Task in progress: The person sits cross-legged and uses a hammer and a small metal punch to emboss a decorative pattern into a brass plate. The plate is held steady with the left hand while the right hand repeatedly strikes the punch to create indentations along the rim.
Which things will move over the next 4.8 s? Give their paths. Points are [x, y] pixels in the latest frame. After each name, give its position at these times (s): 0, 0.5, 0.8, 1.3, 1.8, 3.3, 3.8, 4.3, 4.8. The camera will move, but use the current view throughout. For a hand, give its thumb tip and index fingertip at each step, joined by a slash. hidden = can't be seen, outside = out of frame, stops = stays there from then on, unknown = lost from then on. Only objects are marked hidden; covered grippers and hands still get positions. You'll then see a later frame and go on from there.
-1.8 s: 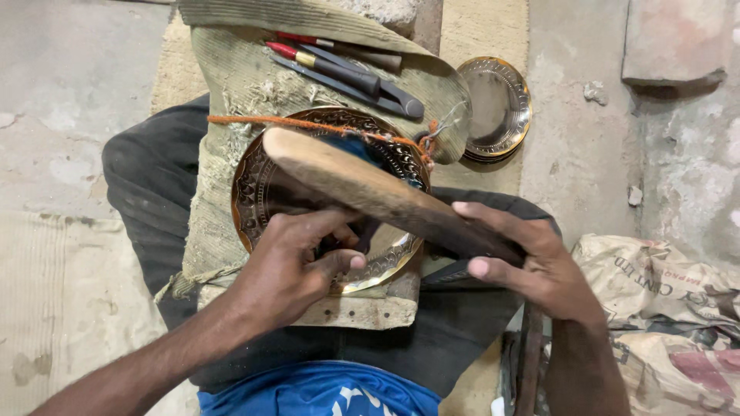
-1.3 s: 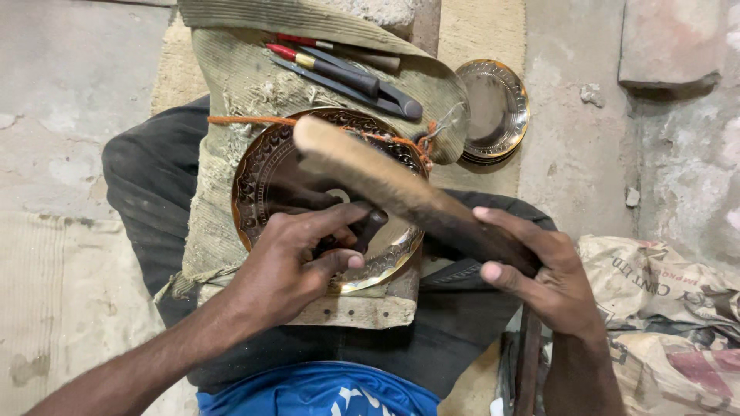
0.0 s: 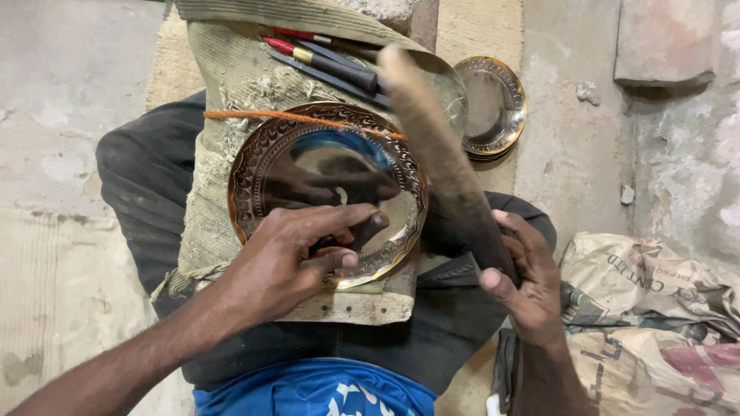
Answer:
wooden mallet stick: [447, 171] [403, 212] [427, 196] [454, 184] [409, 227] [425, 167] [411, 205] [423, 196] [436, 176]
left hand: [362, 262]/[374, 206] [357, 264]/[379, 214] [358, 266]/[377, 218] [355, 264]/[375, 220] [351, 267]/[373, 222] [365, 257]/[374, 202] [367, 260]/[378, 206] [365, 262]/[379, 214] [369, 254]/[377, 197]
right hand: [483, 284]/[491, 227] [472, 287]/[486, 231] [469, 291]/[483, 232] [474, 291]/[489, 232] [458, 306]/[466, 250] [492, 266]/[509, 197] [486, 283]/[495, 224] [476, 287]/[487, 226] [490, 278]/[508, 213]

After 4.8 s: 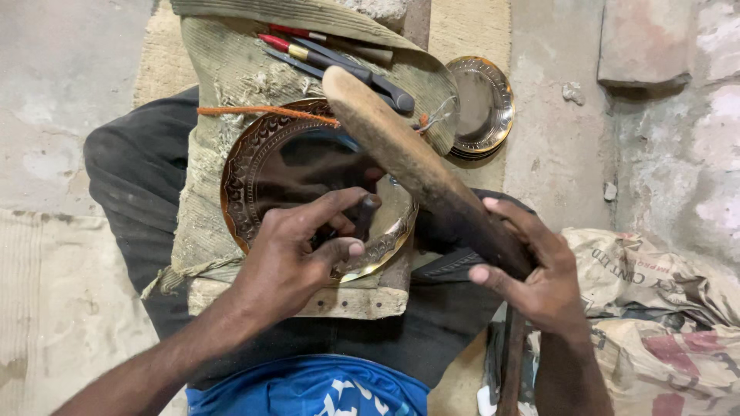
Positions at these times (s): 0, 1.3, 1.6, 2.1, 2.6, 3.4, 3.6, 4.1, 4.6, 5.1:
wooden mallet stick: [425, 173] [419, 156] [395, 193] [423, 168] [385, 188] [397, 191] [402, 167] [402, 202] [411, 176] [424, 172]
right hand: [478, 271]/[494, 208] [476, 256]/[483, 195] [480, 261]/[488, 197] [482, 244]/[496, 186] [490, 228]/[485, 170] [484, 256]/[485, 197] [482, 249]/[491, 185] [479, 276]/[481, 215] [483, 247]/[481, 186] [483, 247]/[486, 187]

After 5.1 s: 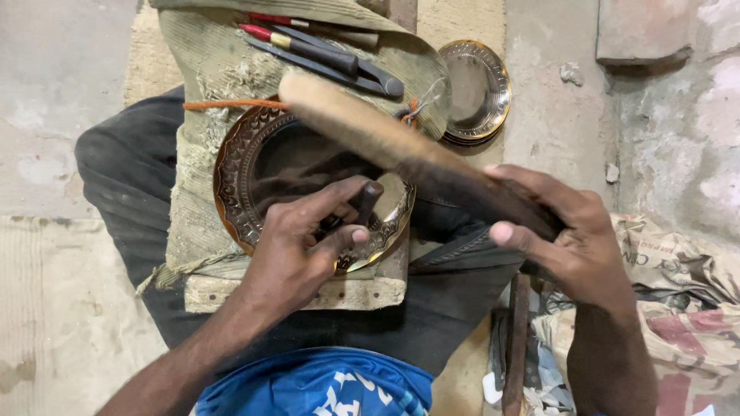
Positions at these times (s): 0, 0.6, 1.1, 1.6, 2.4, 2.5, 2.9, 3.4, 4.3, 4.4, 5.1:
wooden mallet stick: [420, 158] [406, 167] [393, 166] [429, 116] [376, 185] [447, 128] [386, 179] [423, 147] [388, 204] [401, 190] [390, 170]
small dark metal punch: [365, 203] [367, 206] [361, 211] [328, 209] [338, 215] [341, 212] [340, 213] [342, 213] [340, 224] [346, 213] [352, 209]
left hand: [365, 234]/[366, 183] [362, 236]/[364, 184] [359, 238]/[358, 189] [331, 247]/[335, 184] [332, 247]/[337, 204] [333, 246]/[344, 187] [333, 247]/[346, 191] [332, 246]/[352, 190] [334, 247]/[353, 196] [336, 250]/[352, 192] [344, 242]/[355, 187]
right hand: [483, 232]/[484, 170] [492, 241]/[498, 177] [470, 246]/[475, 188] [392, 215]/[419, 188] [440, 264]/[442, 197] [448, 247]/[464, 182] [437, 262]/[442, 197] [447, 266]/[457, 202] [441, 285]/[450, 222] [452, 280]/[462, 220] [450, 247]/[456, 184]

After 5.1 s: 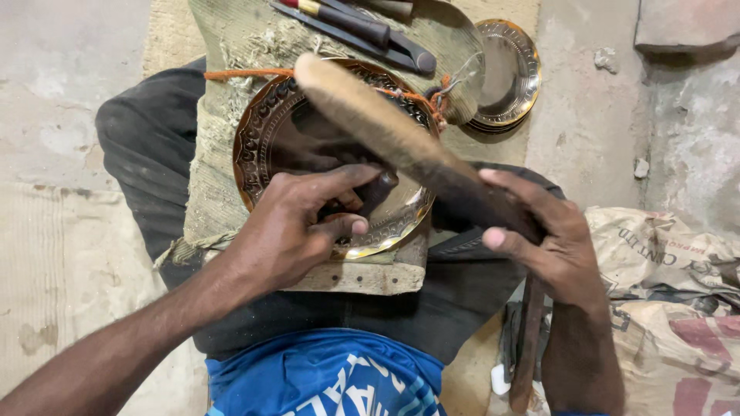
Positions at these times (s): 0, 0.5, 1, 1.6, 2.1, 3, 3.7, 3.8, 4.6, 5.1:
wooden mallet stick: [416, 153] [426, 155] [451, 131] [429, 174] [428, 125] [418, 161] [428, 158] [457, 134] [418, 127] [422, 144]
small dark metal punch: [375, 192] [375, 194] [377, 197] [379, 201] [383, 192] [382, 201] [388, 200] [389, 201] [384, 193] [382, 193]
left hand: [365, 226]/[379, 169] [363, 225]/[382, 171] [366, 231]/[390, 177] [368, 229]/[388, 177] [377, 225]/[389, 166] [379, 229]/[393, 167] [377, 232]/[395, 184] [379, 231]/[399, 185] [380, 224]/[383, 165] [377, 224]/[378, 171]
right hand: [476, 236]/[486, 171] [487, 246]/[501, 181] [495, 251]/[510, 193] [491, 262]/[501, 205] [494, 222]/[508, 149] [505, 245]/[517, 182] [500, 256]/[511, 190] [509, 250]/[521, 182] [500, 209]/[497, 142] [504, 226]/[505, 155]

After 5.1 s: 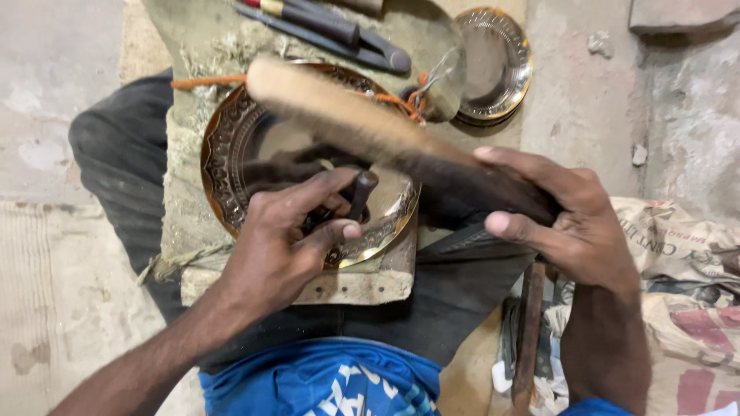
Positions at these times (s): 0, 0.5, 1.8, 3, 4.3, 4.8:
wooden mallet stick: [399, 144] [411, 143] [398, 178] [422, 103] [423, 125] [428, 124]
small dark metal punch: [360, 196] [360, 198] [360, 211] [367, 195] [369, 202] [370, 203]
left hand: [356, 229]/[355, 174] [354, 233]/[359, 176] [361, 237]/[368, 187] [367, 231]/[368, 174] [363, 235]/[371, 178] [363, 236]/[373, 178]
right hand: [485, 225]/[484, 152] [487, 236]/[493, 168] [473, 257]/[475, 194] [500, 216]/[506, 145] [492, 233]/[497, 166] [495, 240]/[504, 178]

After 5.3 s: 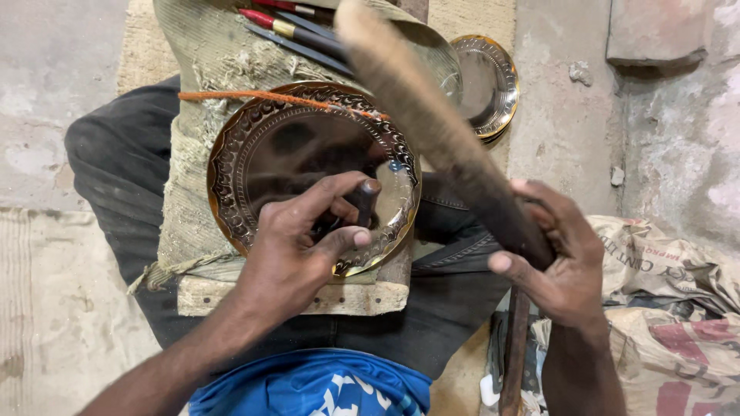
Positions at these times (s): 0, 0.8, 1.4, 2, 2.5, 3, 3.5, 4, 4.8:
wooden mallet stick: [445, 136] [412, 116] [392, 180] [462, 133] [392, 174] [441, 112] [377, 135] [367, 131] [358, 195]
small dark metal punch: [365, 205] [367, 207] [365, 218] [371, 212] [369, 216] [321, 212] [341, 216] [332, 216] [333, 231]
left hand: [368, 239]/[370, 186] [369, 239]/[367, 183] [367, 243]/[370, 186] [365, 245]/[373, 187] [366, 249]/[374, 198] [328, 255]/[325, 187] [335, 252]/[341, 194] [334, 250]/[335, 193] [332, 255]/[336, 201]
right hand: [499, 255]/[521, 192] [497, 225]/[495, 160] [493, 248]/[493, 185] [506, 245]/[519, 185] [492, 255]/[498, 192] [405, 200]/[437, 168] [429, 247]/[449, 190] [450, 234]/[454, 158] [466, 253]/[469, 189]

